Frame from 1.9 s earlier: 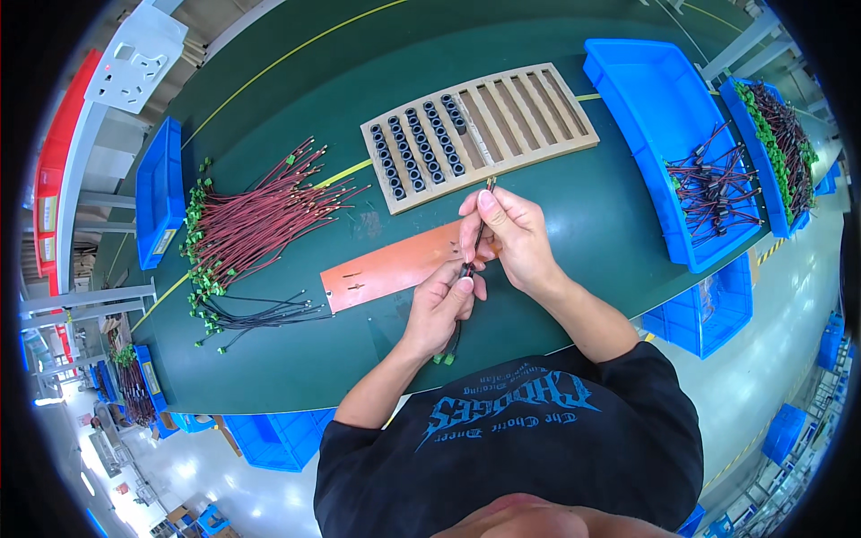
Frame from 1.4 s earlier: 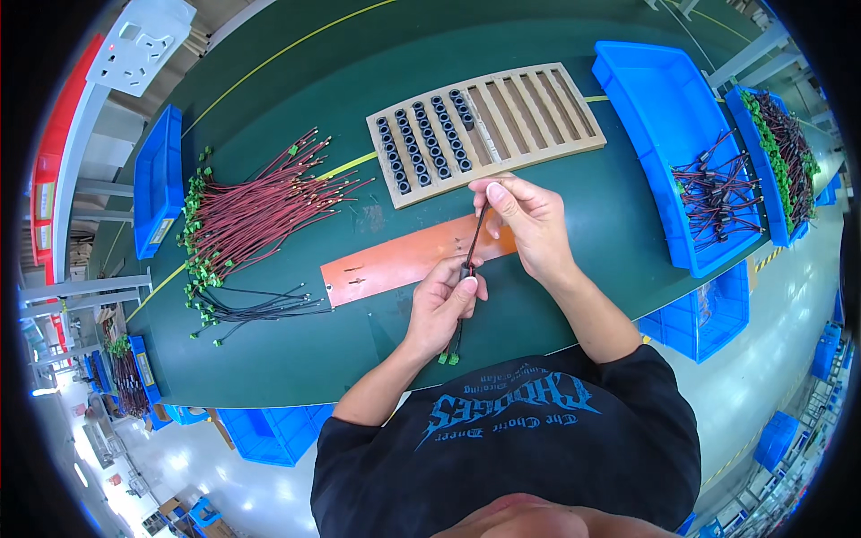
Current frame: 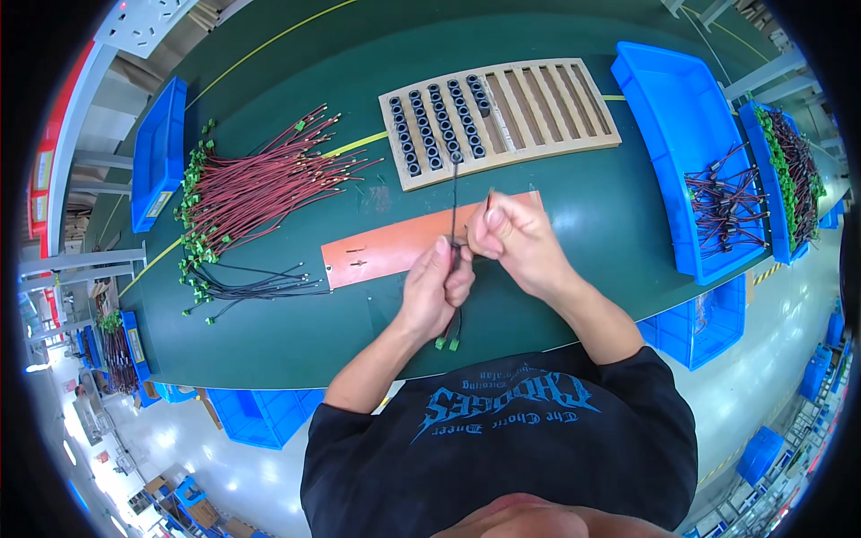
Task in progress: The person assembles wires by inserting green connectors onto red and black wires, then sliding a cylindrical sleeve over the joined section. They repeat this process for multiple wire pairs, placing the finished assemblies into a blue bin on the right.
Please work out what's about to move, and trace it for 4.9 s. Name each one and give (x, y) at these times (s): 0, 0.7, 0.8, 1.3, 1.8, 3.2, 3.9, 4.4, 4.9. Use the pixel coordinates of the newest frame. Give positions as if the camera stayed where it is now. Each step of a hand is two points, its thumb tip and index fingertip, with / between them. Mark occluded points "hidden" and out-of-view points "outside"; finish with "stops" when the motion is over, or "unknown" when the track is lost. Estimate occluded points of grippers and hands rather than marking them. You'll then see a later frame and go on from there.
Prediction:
red and black wire assembly with sleeve: (455, 250) (474, 262) (474, 262) (476, 268) (471, 264) (469, 269) (477, 267) (709, 227) (748, 212)
left hand: (433, 238)/(467, 256) (468, 265)/(495, 255) (468, 265)/(495, 255) (462, 264)/(497, 266) (482, 268)/(482, 267) (459, 261)/(484, 272) (481, 266)/(493, 264) (508, 323)/(500, 286) (511, 313)/(512, 292)
right hand: (491, 210)/(481, 239) (491, 190)/(464, 182) (490, 191)/(464, 183) (492, 193)/(471, 212) (485, 194)/(467, 200) (487, 201)/(471, 220) (494, 198)/(478, 218) (746, 217)/(707, 211) (773, 204)/(764, 203)

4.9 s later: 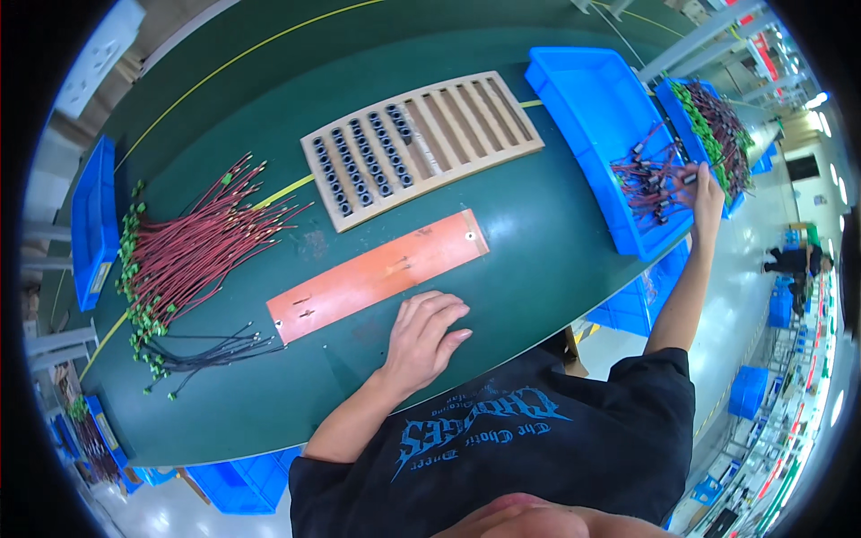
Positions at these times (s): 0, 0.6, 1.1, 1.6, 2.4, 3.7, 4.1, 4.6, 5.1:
dark cylindrical ferrite sleeve: hidden hidden (418, 132) (420, 131) (421, 131) (420, 130) (424, 126) (433, 204) (431, 234)
red wire with green connector: hidden hidden hidden (68, 308) hidden hidden hidden (341, 333) (371, 321)
black wire with green connector: hidden hidden hidden hidden (209, 346) (101, 381) (65, 381) (345, 326) (374, 317)
left hand: (466, 331)/(462, 311) (438, 318)/(433, 307) (184, 269)/(180, 262) (68, 306)/(67, 304) (206, 343)/(209, 332) (104, 371)/(100, 363) (59, 378)/(55, 365) (362, 322)/(363, 320) (398, 309)/(400, 308)
right hand: (700, 168)/(692, 169) (409, 131)/(422, 122) (407, 133)/(419, 129) (408, 132)/(417, 126) (410, 132)/(418, 125) (408, 132)/(417, 124) (411, 127)/(417, 120) (446, 189)/(425, 196) (446, 223)/(424, 226)

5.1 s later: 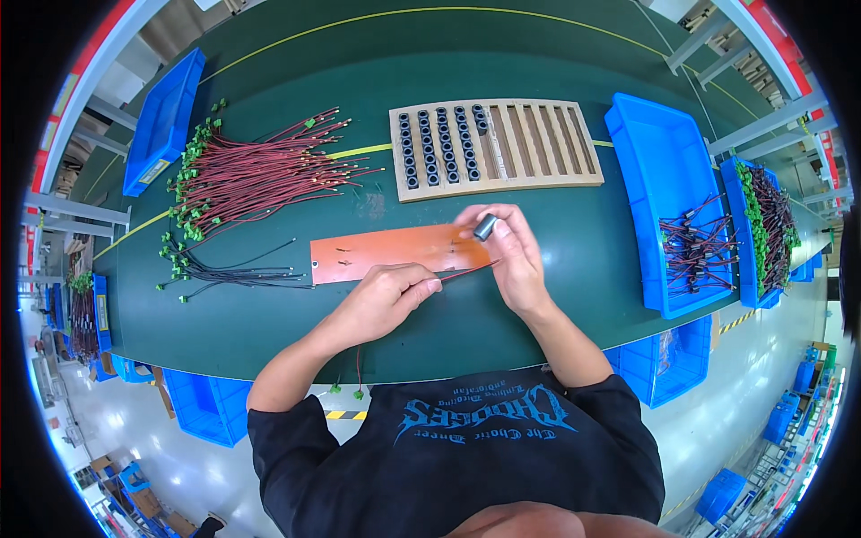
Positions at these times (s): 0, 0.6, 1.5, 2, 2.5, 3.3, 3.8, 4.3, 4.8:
dark cylindrical ferrite sleeve: (484, 227) (483, 223) (514, 216) (427, 261) (394, 250) stops
red wire with green connector: (404, 289) (400, 276) (420, 283) (460, 252) (413, 248) (433, 244) stops
black wire with green connector: (408, 286) (404, 273) (424, 279) (460, 249) (420, 244) (431, 243) (433, 241) (427, 242) (452, 246)
left hand: (432, 285)/(433, 287) (413, 272)/(419, 283) (410, 287)/(419, 299) (364, 285)/(363, 274) (324, 259)/(325, 246) (334, 256)/(336, 239) (334, 276)/(330, 263) (327, 267)/(330, 261) (336, 266)/(339, 259)
right hand: (501, 221)/(481, 218) (500, 218)/(478, 213) (527, 210)/(501, 207) (441, 257)/(417, 253) (406, 245)/(388, 243) (410, 242)/(390, 240) (410, 241)/(391, 241) (404, 248)/(388, 240) (399, 258)/(388, 245)

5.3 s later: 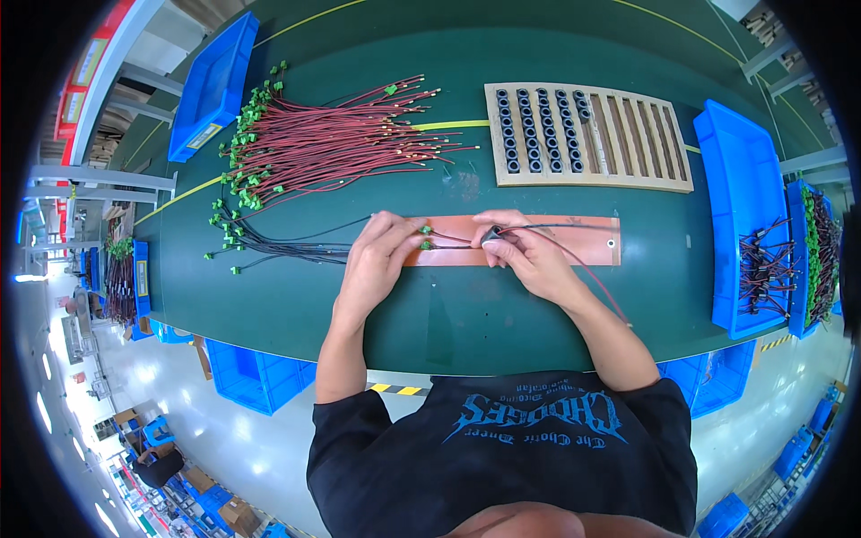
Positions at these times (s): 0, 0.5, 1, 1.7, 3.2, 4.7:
dark cylindrical ferrite sleeve: (490, 237) (481, 242) (488, 240) (550, 224) stops
red wire with green connector: (531, 230) (457, 219) (503, 219) (544, 205) (535, 223) (540, 233)
black wire with green connector: (526, 226) (465, 222) (497, 223) (540, 211) (532, 225) (539, 235)
left hand: (413, 238)/(420, 218) (429, 222)/(449, 189) (486, 198)/(493, 183) (502, 199)/(510, 189) (516, 226)/(514, 220) (518, 235)/(518, 235)
right hand: (487, 245)/(475, 227) (477, 252)/(474, 235) (484, 248)/(479, 231) (549, 228)/(550, 212) (554, 227)/(562, 214) (556, 221)/(563, 219)

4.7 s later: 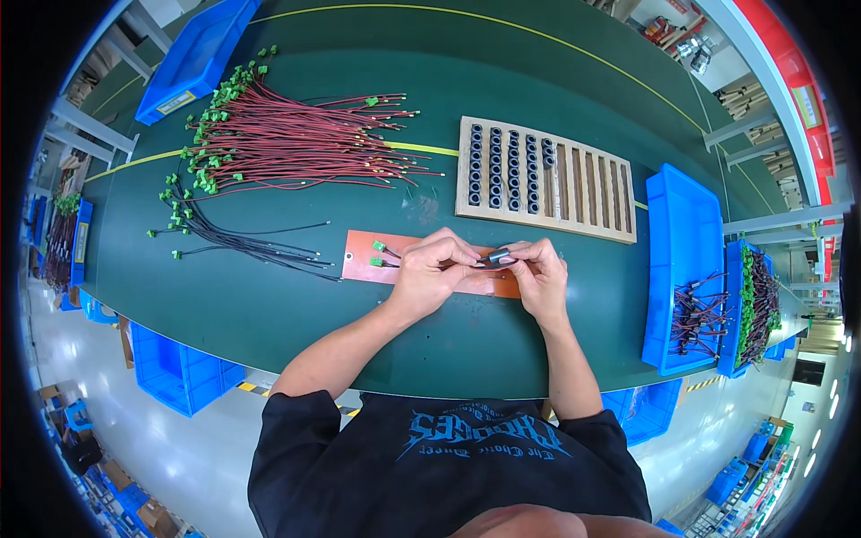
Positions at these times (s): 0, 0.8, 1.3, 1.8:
dark cylindrical ferrite sleeve: (499, 256) (493, 259) (492, 258) (481, 259)

